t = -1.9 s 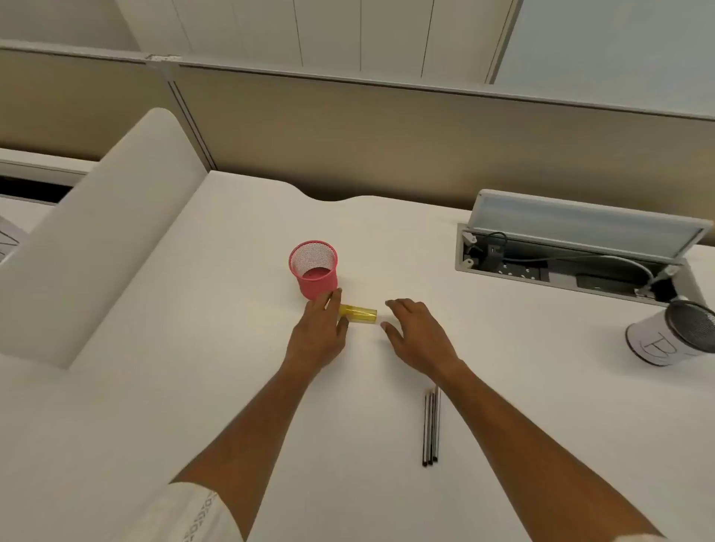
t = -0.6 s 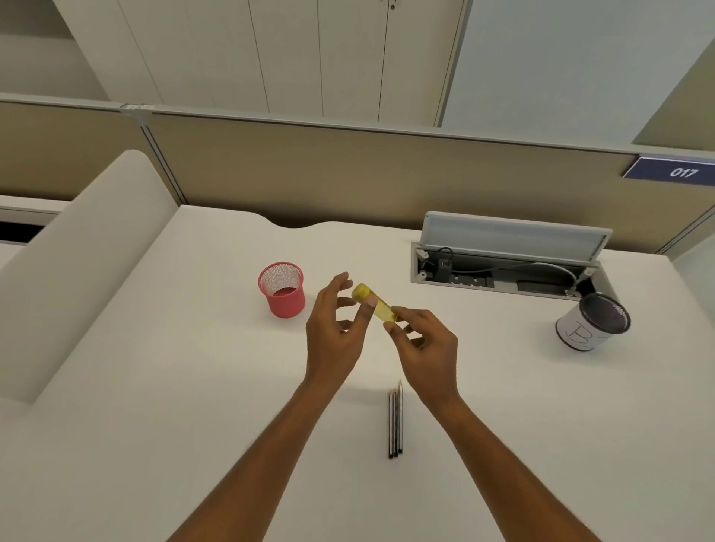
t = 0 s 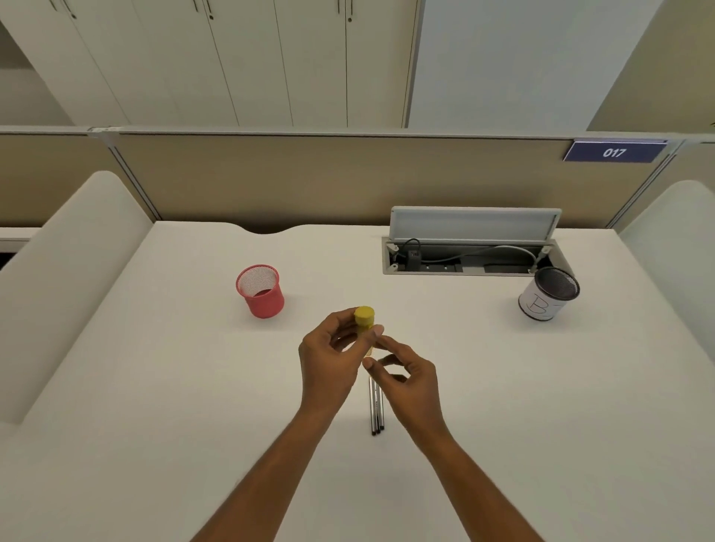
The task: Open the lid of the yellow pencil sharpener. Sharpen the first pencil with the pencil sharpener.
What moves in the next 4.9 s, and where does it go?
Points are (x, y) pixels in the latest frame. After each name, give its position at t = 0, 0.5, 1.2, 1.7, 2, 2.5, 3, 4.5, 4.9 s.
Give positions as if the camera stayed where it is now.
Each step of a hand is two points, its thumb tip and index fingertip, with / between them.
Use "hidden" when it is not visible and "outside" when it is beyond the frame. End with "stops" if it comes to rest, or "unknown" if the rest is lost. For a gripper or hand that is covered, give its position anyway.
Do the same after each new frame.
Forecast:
yellow pencil sharpener: (364, 322) (381, 346) (380, 355) (382, 359) (381, 359) (377, 361) (372, 353) (330, 340) (332, 340)
black and silver pencil: (382, 405) (382, 405) (382, 405) (382, 405) (382, 405) (382, 405) (382, 405) (381, 397) (399, 397)
left hand: (377, 330)/(365, 310) (385, 354)/(386, 324) (377, 364)/(379, 340) (375, 366)/(379, 343) (373, 367)/(378, 343) (370, 370)/(372, 345) (377, 379)/(333, 323) (334, 343)/(335, 336) (337, 343)/(339, 336)
right hand: (369, 357)/(376, 335) (396, 360)/(402, 329) (390, 373)/(393, 342) (392, 371)/(386, 345) (399, 366)/(391, 345) (393, 352)/(386, 332) (397, 359)/(395, 343) (380, 388)/(390, 387) (401, 392)/(400, 398)

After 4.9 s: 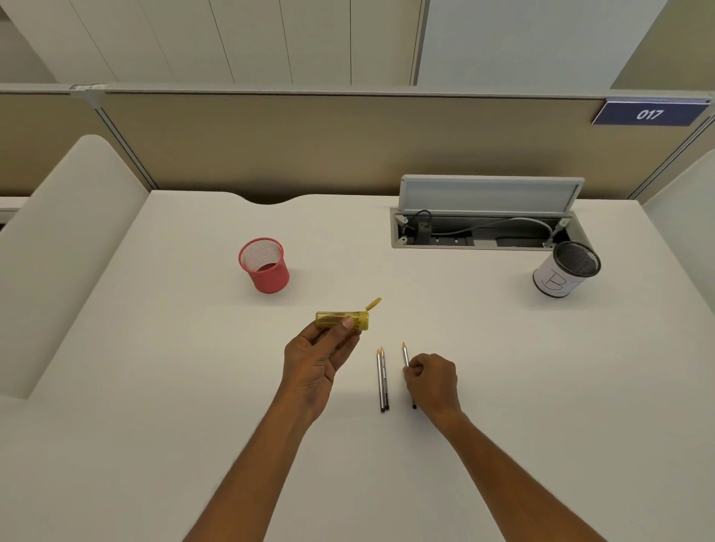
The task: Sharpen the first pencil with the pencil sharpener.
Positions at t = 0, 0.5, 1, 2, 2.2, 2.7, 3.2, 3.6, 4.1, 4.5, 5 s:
yellow pencil sharpener: (342, 320) (345, 314) (345, 308) (345, 314) (346, 314) (349, 317) (347, 321) (344, 326) (340, 330) (351, 337) (350, 338)
black and silver pencil: (409, 374) (413, 372) (426, 336) (413, 324) (408, 323) (404, 324) (404, 337) (402, 347) (397, 354) (405, 363) (404, 360)
left hand: (347, 323)/(349, 315) (350, 317)/(351, 309) (348, 311)/(352, 302) (348, 316)/(352, 308) (350, 317)/(354, 308) (343, 308)/(355, 307) (344, 314)/(352, 311) (344, 320)/(353, 319) (341, 325)/(346, 321) (350, 332)/(358, 331) (350, 334)/(356, 334)
right hand: (411, 370)/(409, 376) (416, 372)/(417, 380) (425, 340)/(425, 341) (416, 327)/(415, 334) (412, 326)/(411, 330) (405, 327)/(402, 323) (420, 346)/(407, 326) (394, 340)/(391, 347) (386, 354)/(385, 345) (388, 351)/(384, 372) (391, 356)/(399, 371)

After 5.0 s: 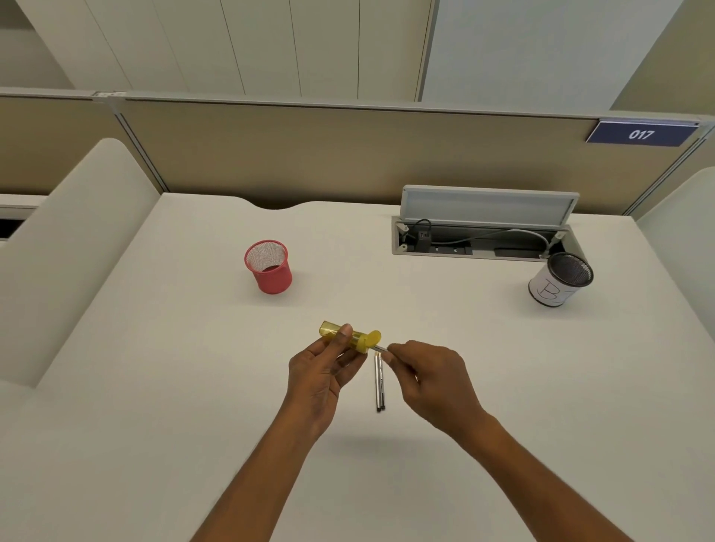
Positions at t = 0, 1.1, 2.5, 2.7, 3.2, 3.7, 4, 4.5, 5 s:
right hand: (387, 353)/(394, 368) (387, 368)/(387, 343) (383, 357)/(389, 330) (400, 354)/(396, 348) (381, 361)/(383, 339) (384, 347)/(380, 365) (394, 350)/(394, 337) (389, 342)/(385, 362) (385, 340)/(384, 360)

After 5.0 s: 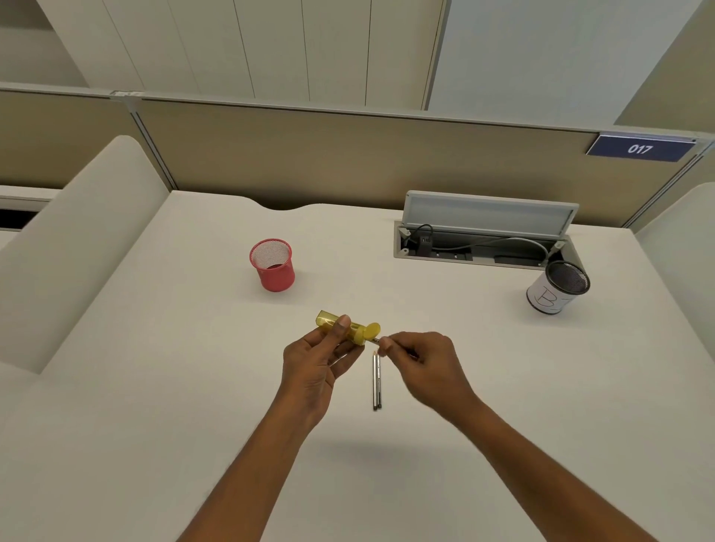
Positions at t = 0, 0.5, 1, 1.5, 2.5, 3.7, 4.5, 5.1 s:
right hand: (384, 336)/(382, 355) (389, 347)/(390, 333) (381, 340)/(380, 344) (385, 343)/(382, 353) (380, 341)/(377, 347) (384, 351)/(382, 345) (392, 350)/(386, 337) (375, 346)/(384, 331)

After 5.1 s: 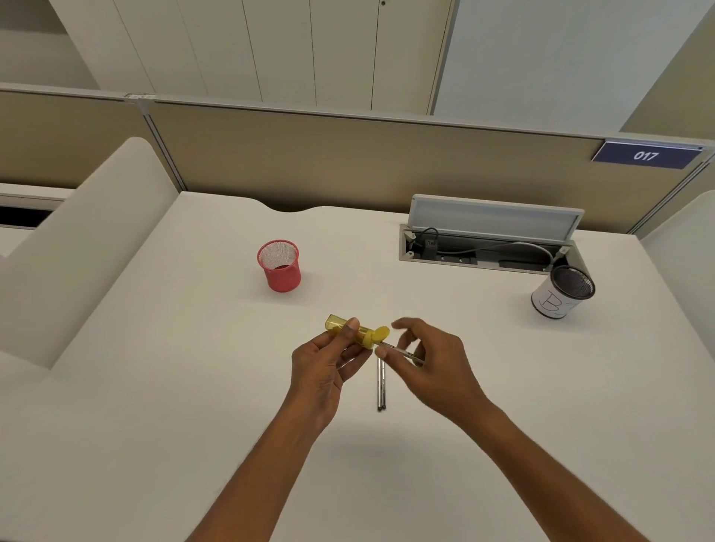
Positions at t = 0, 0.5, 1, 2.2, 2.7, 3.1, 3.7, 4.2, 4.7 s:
yellow pencil sharpener: (354, 330) (351, 329) (347, 323) (348, 325) (345, 319) (341, 319) (346, 326) stops
black and silver pencil: (403, 353) (401, 348) (398, 344) (396, 343) (393, 339) (391, 338) (395, 345) stops
left hand: (356, 325)/(362, 327) (353, 325)/(358, 326) (348, 318)/(354, 321) (350, 318)/(357, 321) (347, 314)/(353, 315) (343, 313)/(351, 317) (346, 319)/(354, 322) stops
right hand: (381, 346)/(390, 331) (394, 347)/(393, 348) (381, 342)/(387, 324) (385, 338)/(385, 339) (374, 331)/(382, 319) (390, 342)/(390, 337) (391, 329)/(386, 356) (388, 345)/(393, 338) (386, 328)/(386, 361)

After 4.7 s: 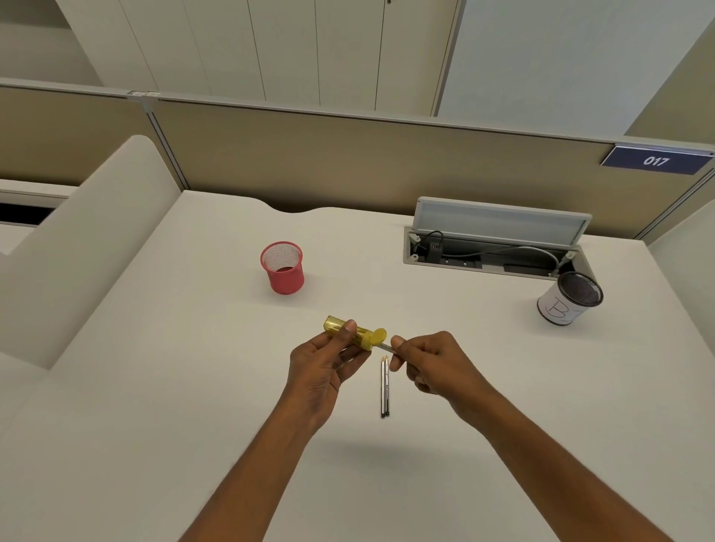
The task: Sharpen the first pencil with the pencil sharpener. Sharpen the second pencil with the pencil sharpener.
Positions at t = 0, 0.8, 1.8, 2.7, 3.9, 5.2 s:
black and silver pencil: (402, 355) (417, 352) (429, 379) stops
black and silver pencil: (388, 387) (388, 387) (388, 387) (388, 387) (401, 384) (425, 358)
right hand: (393, 336)/(393, 370) (416, 344)/(402, 360) (426, 378)/(422, 380) (422, 380)/(425, 378) (400, 385)/(403, 393) (428, 360)/(421, 357)

